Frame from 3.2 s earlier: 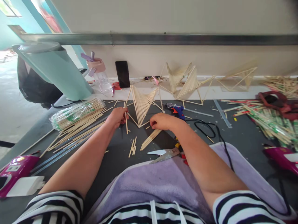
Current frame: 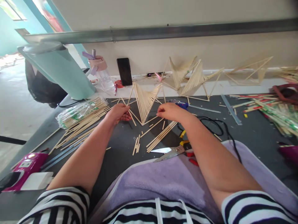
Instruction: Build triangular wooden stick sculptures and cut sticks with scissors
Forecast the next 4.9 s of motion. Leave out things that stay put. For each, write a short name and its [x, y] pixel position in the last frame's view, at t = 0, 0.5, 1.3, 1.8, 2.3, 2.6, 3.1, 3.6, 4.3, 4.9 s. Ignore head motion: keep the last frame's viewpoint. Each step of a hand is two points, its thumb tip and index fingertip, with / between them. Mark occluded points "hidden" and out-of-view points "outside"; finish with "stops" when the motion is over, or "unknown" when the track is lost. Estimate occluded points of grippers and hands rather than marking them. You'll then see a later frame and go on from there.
left hand: [130, 107]/[128, 110] [135, 112]/[130, 114] [137, 123]/[135, 121] [137, 123]/[136, 121] [139, 123]/[135, 121] [139, 123]/[135, 121] [125, 105]/[124, 105] [123, 107]/[125, 105] [125, 108]/[126, 106] [125, 109]/[126, 106]
right hand: [157, 115]/[158, 115] [147, 123]/[146, 121] [145, 123]/[146, 123] stops

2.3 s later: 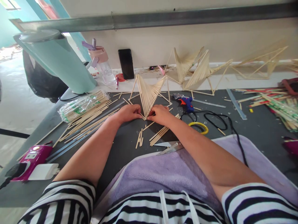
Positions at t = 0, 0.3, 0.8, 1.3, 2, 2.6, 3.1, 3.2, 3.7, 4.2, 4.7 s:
left hand: [142, 117]/[138, 115] [142, 117]/[138, 115] [128, 98]/[126, 99] [126, 101]/[127, 99] [128, 103]/[129, 100] [128, 103]/[128, 101] [125, 102]/[128, 99] [125, 101]/[127, 100] [124, 99]/[127, 97] [125, 99]/[128, 98] [126, 101]/[128, 99]

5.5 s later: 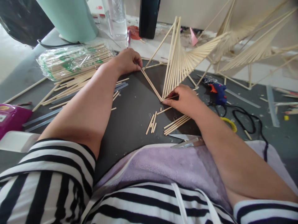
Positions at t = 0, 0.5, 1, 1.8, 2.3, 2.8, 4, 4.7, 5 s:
thin wooden stick: [151, 85] [151, 85] [151, 84] [154, 82] [161, 77] [243, 73] [151, 81] stops
left hand: [138, 69]/[142, 67] [139, 70]/[140, 67] [137, 68]/[140, 66] [138, 68]/[140, 68] [145, 44]/[145, 43] unknown
right hand: [163, 101]/[169, 99] [164, 101]/[168, 99] [162, 101]/[169, 99] [162, 101]/[168, 98] [163, 101]/[167, 98] [194, 88]/[185, 90] [168, 96]/[165, 96] stops

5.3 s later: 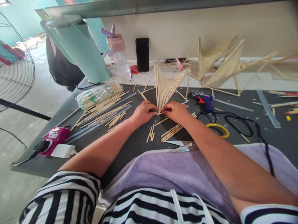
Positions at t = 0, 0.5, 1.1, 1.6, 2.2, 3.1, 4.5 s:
left hand: [156, 114]/[157, 111] [155, 113]/[157, 111] [153, 112]/[156, 110] [136, 93]/[138, 92] [138, 94]/[140, 93] stops

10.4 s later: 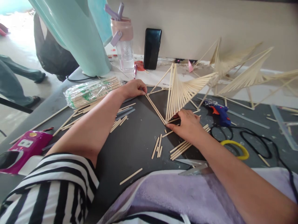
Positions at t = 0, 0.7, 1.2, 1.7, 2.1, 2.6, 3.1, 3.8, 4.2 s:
thin wooden stick: [156, 110] [155, 110] [156, 110] [157, 110] [150, 105] [145, 104] [152, 112] [226, 130] [210, 126]
left hand: [144, 94]/[146, 94] [144, 94]/[145, 95] [144, 95]/[146, 94] [142, 97]/[145, 94] [138, 98]/[141, 97] [138, 90]/[142, 88] [136, 48]/[140, 45] [183, 51]/[180, 56] [207, 104]/[199, 101]
right hand: [168, 124]/[173, 118] [168, 123]/[173, 117] [156, 96]/[153, 95] unknown

